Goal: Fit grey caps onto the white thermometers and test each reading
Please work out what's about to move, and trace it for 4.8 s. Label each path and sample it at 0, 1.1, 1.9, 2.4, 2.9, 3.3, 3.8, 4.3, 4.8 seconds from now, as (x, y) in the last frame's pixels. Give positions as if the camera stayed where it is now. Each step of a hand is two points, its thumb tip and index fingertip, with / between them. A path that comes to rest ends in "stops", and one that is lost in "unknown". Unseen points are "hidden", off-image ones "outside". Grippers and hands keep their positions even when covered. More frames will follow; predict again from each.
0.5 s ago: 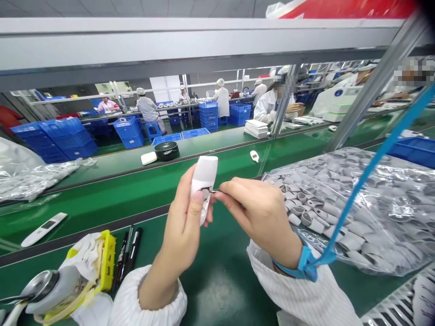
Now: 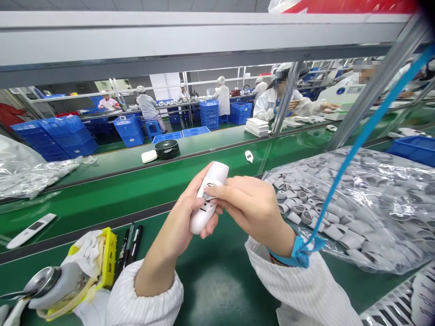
white thermometer with grey cap: (209, 197) hidden hidden (202, 180) (168, 187) (161, 194) stops
white thermometer: (249, 157) (249, 157) (249, 157) (249, 157) (249, 157) (249, 157) (231, 156) (258, 155) (206, 187)
grey plastic cap: hidden hidden hidden hidden (290, 153) (328, 143) (349, 145) (315, 149) (260, 159)
metal tweezers: (210, 198) (229, 184) hidden hidden hidden (358, 158) (379, 163) (349, 166) (296, 174)
left hand: (210, 195)/(212, 164) (215, 200)/(205, 156) (205, 196)/(188, 150) (206, 187)/(202, 160) (171, 186)/(165, 183) (179, 185)/(173, 180) (201, 170)/(196, 169) (203, 164)/(204, 165) (212, 186)/(212, 171)
right hand: (216, 191)/(206, 196) (203, 198)/(213, 185) (257, 179)/(263, 177) (255, 172)/(258, 169) (285, 146)/(285, 148) (331, 133)/(317, 126) (351, 135)/(326, 138) (318, 139)/(291, 140) (265, 153)/(250, 145)

